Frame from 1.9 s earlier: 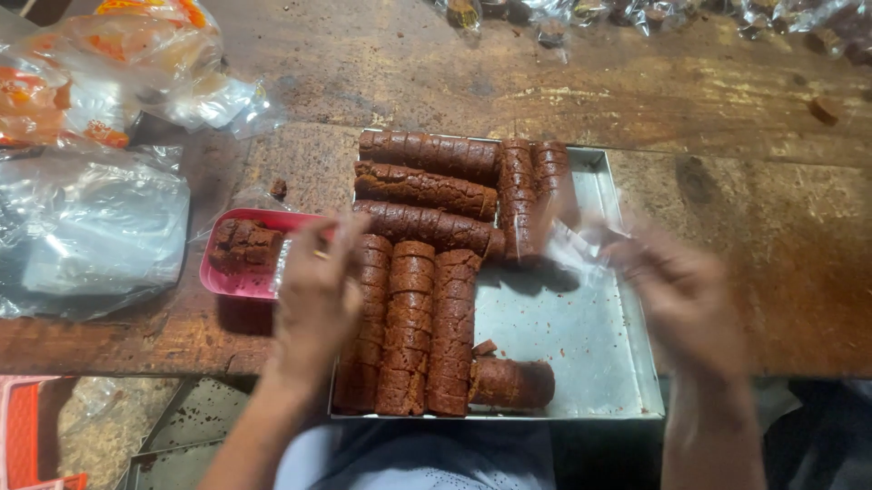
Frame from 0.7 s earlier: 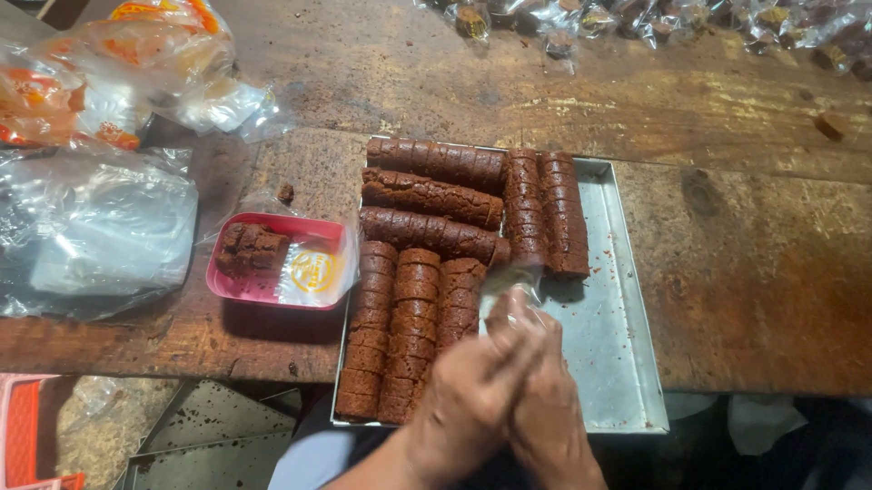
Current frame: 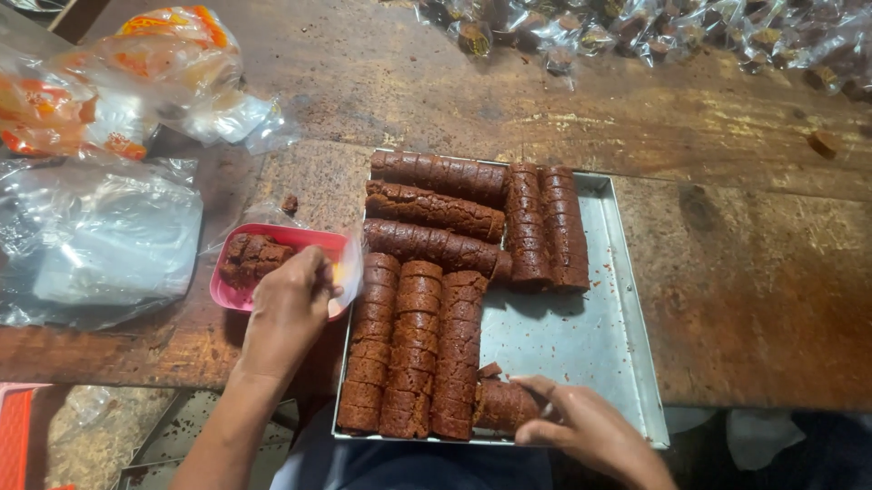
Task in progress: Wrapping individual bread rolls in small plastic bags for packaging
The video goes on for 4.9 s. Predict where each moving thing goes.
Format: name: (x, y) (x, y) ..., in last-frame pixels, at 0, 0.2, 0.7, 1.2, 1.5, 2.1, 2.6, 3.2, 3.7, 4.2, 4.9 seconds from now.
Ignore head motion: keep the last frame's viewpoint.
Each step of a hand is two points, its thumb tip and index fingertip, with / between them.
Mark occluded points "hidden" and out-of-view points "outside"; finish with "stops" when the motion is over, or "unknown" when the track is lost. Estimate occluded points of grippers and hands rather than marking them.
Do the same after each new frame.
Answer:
brown bread roll slice: (526, 406) (545, 375) (500, 336) (507, 368) hidden hidden hidden hidden hidden hidden hidden
small clear bag with yellow logo: (341, 276) (336, 282) (437, 313) (515, 363) hidden hidden hidden hidden hidden hidden hidden
brown bread roll slice: (508, 404) (508, 404) (508, 404) (508, 404) (508, 404) (543, 356) (494, 363) hidden hidden hidden hidden
small clear bag with yellow logo: hidden hidden hidden hidden (342, 278) (342, 279) (471, 305) hidden hidden hidden hidden
brown bread roll slice: (489, 403) (489, 403) (489, 403) (489, 403) (489, 403) (489, 403) (489, 403) (489, 403) (510, 413) (504, 362) (495, 357)
small clear bag with yellow logo: hidden hidden hidden hidden hidden hidden hidden (340, 269) (336, 285) (422, 274) (499, 350)
left hand: (324, 284)/(329, 289) (318, 291)/(327, 264) (477, 362)/(491, 296) (502, 417)/(551, 391) (342, 291)/(338, 236) (345, 302)/(367, 267) (490, 357)/(505, 313) (339, 272)/(332, 240) (325, 289)/(331, 259) (454, 338)/(468, 290) (480, 422)/(543, 399)
right hand: (513, 439)/(510, 385) (546, 398)/(542, 350) (496, 365)/(517, 324) (495, 333)/(504, 375) (631, 281)/(631, 251) (552, 373)/(551, 327) (497, 384)/(501, 346) (639, 266)/(642, 234) (501, 423)/(513, 397) (523, 394)/(499, 335) (504, 371)/(490, 329)

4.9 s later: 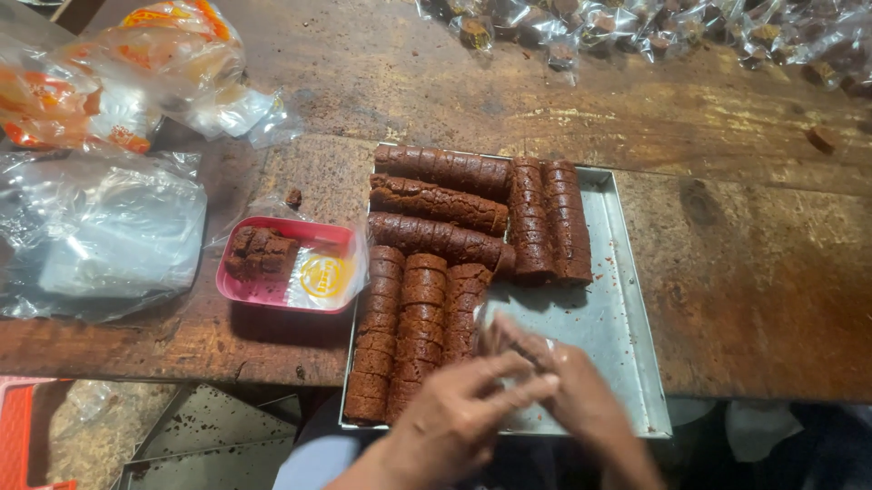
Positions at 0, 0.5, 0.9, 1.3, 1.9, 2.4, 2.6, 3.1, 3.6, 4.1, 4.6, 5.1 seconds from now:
brown bread roll slice: (505, 259) (502, 258) (551, 301) (504, 327) (507, 360) hidden hidden hidden hidden hidden hidden hidden
small clear bag with yellow logo: hidden (347, 267) (335, 274) (429, 279) (513, 355) hidden hidden hidden hidden hidden hidden hidden
brown bread roll slice: hidden hidden (528, 268) (528, 268) (528, 268) (525, 285) (539, 291) (508, 355) (503, 352) (510, 387) hidden hidden
small clear bag with yellow logo: hidden hidden hidden hidden hidden (344, 268) (339, 277) (377, 254) (461, 284) (521, 390) hidden hidden
brown bread roll slice: hidden hidden hidden hidden hidden (526, 260) (526, 260) (526, 260) (526, 260) (526, 260) (521, 260) (504, 337)
small clear bag with yellow logo: hidden hidden hidden hidden hidden hidden hidden hidden hidden hidden (343, 263) (425, 270)
left hand: (486, 410)/(550, 385) (343, 292)/(357, 264) (306, 297)/(331, 266) (474, 342)/(491, 287) (507, 390)/(551, 368) (343, 286)/(341, 276) (337, 274)/(333, 259) (396, 307)/(413, 281) (482, 353)/(506, 302) (432, 298)/(466, 284) (350, 272)/(323, 266) (443, 329)/(472, 278)
right hand: (508, 361)/(494, 321) (502, 288)/(506, 248) (533, 333)/(555, 268) (492, 359)/(525, 308) (502, 359)/(494, 325) (534, 305)/(539, 282) (543, 312)/(550, 296) (529, 394)/(505, 321) (513, 366)/(510, 326) (516, 376)/(524, 410) (535, 275)/(538, 250) (514, 374)/(506, 311)

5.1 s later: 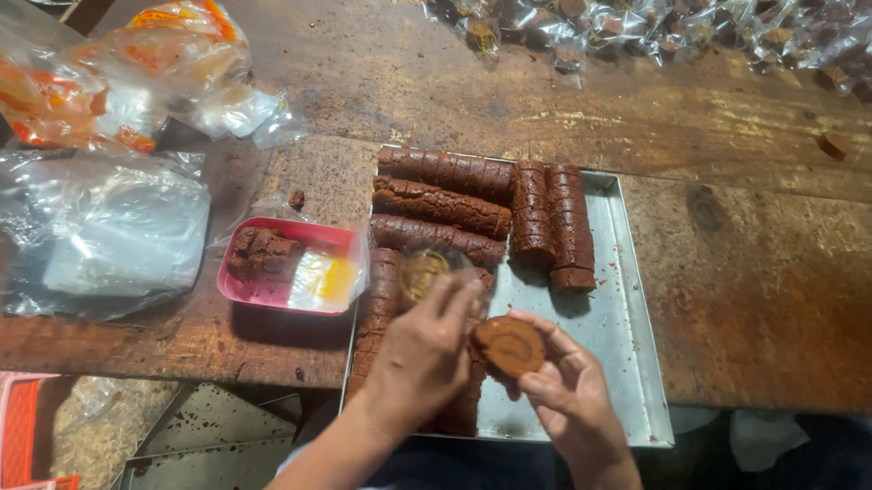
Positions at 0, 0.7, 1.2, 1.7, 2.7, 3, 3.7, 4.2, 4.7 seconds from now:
brown bread roll slice: (510, 344) (557, 287) hidden hidden hidden hidden hidden hidden hidden
small clear bag with yellow logo: (431, 274) (567, 291) hidden hidden hidden hidden hidden hidden hidden
brown bread roll slice: (533, 253) (533, 253) (528, 273) (535, 351) (519, 374) (516, 366) (515, 348) (515, 339) hidden
small clear bag with yellow logo: hidden hidden (346, 264) (352, 269) (437, 285) (450, 304) (480, 293) (503, 308) hidden
left hand: (448, 334)/(478, 283) (402, 290)/(437, 264) (356, 274)/(335, 264) (350, 288)/(359, 259) (441, 334)/(472, 303) (433, 338)/(451, 328) (495, 370)/(515, 302) (484, 355)/(514, 336) (349, 279)/(343, 267)
right hand: (519, 382)/(513, 317) (609, 284)/(578, 285) (531, 293)/(542, 276) (551, 385)/(556, 365) (533, 409)/(529, 349) (527, 396)/(530, 341) (505, 370)/(528, 344) (522, 364)/(508, 311) (594, 281)/(593, 256)

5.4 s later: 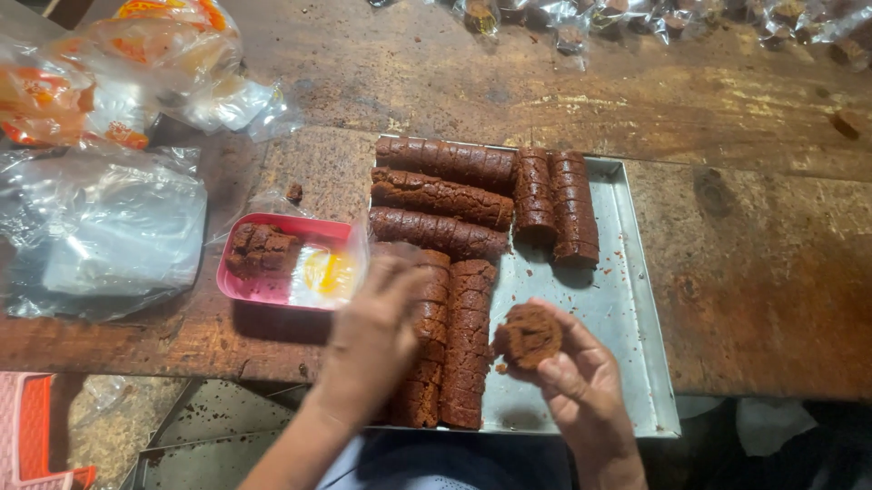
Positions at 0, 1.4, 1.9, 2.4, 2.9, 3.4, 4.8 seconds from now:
brown bread roll slice: (535, 231) (535, 231) (534, 244) (495, 326) (510, 310) hidden hidden
small clear bag with yellow logo: hidden (351, 257) (348, 275) (425, 285) (522, 313) hidden hidden
brown bread roll slice: hidden hidden hidden (574, 254) (574, 254) (571, 252) (512, 393)
small clear bag with yellow logo: hidden hidden hidden hidden hidden (351, 262) (518, 387)
left hand: (410, 308)/(434, 275) (338, 260)/(340, 261) (351, 265)/(348, 262) (463, 353)/(483, 285) (509, 403)/(554, 360) (350, 277)/(352, 249) (507, 366)/(542, 348)
right hand: (544, 370)/(535, 307) (587, 204)/(583, 183) (539, 269)/(545, 250) (486, 358)/(494, 300) (506, 330)/(515, 323) (577, 270)/(584, 239) (518, 383)/(500, 369)

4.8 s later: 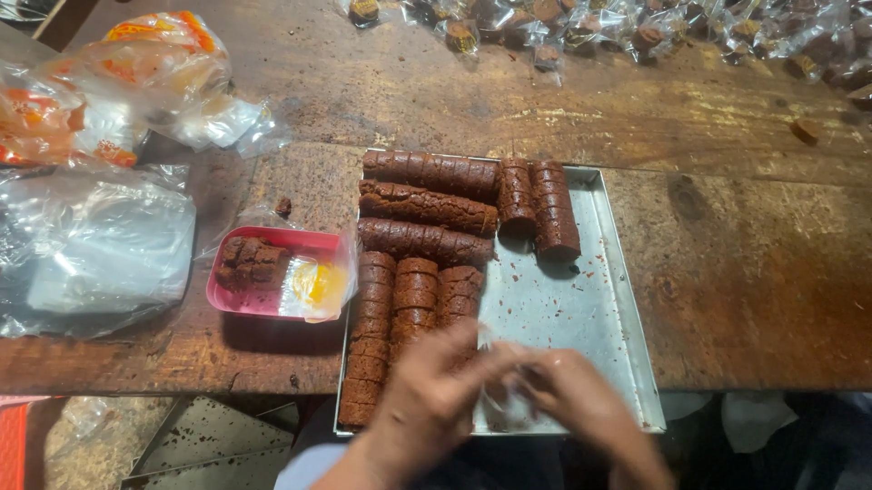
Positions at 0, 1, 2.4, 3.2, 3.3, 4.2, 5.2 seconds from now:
brown bread roll slice: (557, 250) (506, 345) (509, 388) hidden hidden hidden hidden
small clear bag with yellow logo: hidden (356, 267) (527, 385) hidden hidden hidden hidden
brown bread roll slice: (516, 223) (516, 223) (516, 223) (517, 219) (513, 228) (500, 380) (503, 372)
small clear bag with yellow logo: hidden hidden hidden (328, 273) (324, 268) (427, 282) (517, 372)
left hand: (495, 366)/(528, 347) (373, 314)/(396, 298) (389, 317)/(372, 250) (344, 291)/(337, 277) (351, 293)/(331, 287) (464, 364)/(472, 309) (291, 278)/(291, 278)
right hand: (508, 386)/(490, 373) (533, 368)/(524, 348) (547, 385)/(508, 374) (518, 245)/(528, 209) (516, 249)/(522, 224) (506, 415)/(489, 346) (555, 391)/(517, 347)

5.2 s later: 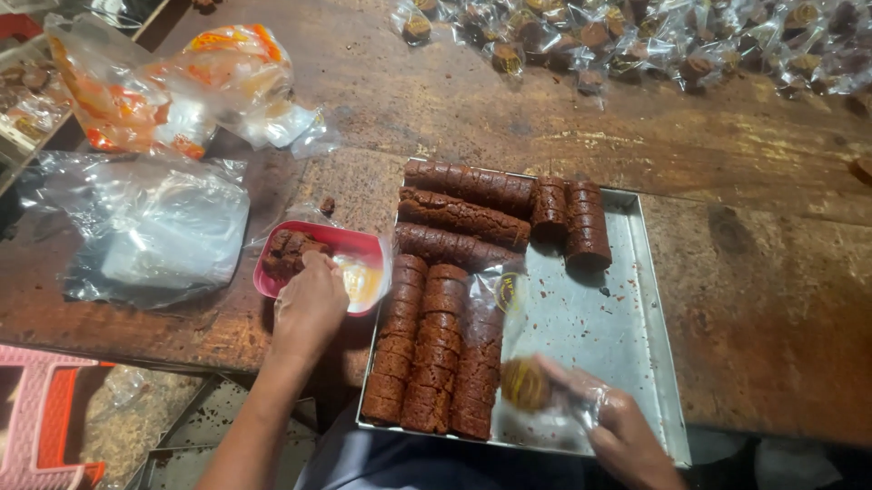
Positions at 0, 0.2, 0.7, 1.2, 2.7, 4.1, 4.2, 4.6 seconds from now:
brown bread roll slice: (525, 384) (593, 340) hidden hidden hidden hidden hidden hidden
small clear bag with yellow logo: (538, 387) (610, 338) hidden hidden hidden hidden hidden hidden
small clear bag with yellow logo: (500, 293) (500, 293) (500, 293) (500, 293) (517, 297) (465, 281) (475, 290) (527, 298)
brown bread roll slice: (548, 231) (548, 231) (547, 228) (563, 248) hidden hidden hidden hidden
small clear bag with yellow logo: hidden (364, 281) (363, 270) (441, 235) hidden hidden hidden hidden
brown bread roll slice: hidden hidden hidden hidden (589, 256) (520, 340) (528, 331) (523, 313)
left hand: (329, 274)/(328, 274) (355, 275)/(345, 270) (376, 298)/(384, 280) (438, 299)/(466, 245) (453, 304)/(441, 316) (495, 343)/(507, 286) (501, 349)/(514, 298) (533, 364)/(557, 331)
right hand: (575, 410)/(540, 361) (655, 338)/(604, 338) (559, 240)/(562, 234) (560, 253)/(580, 225) (536, 288)/(547, 290) (506, 373)/(522, 317) (513, 360)/(546, 304) (506, 350)/(549, 293)

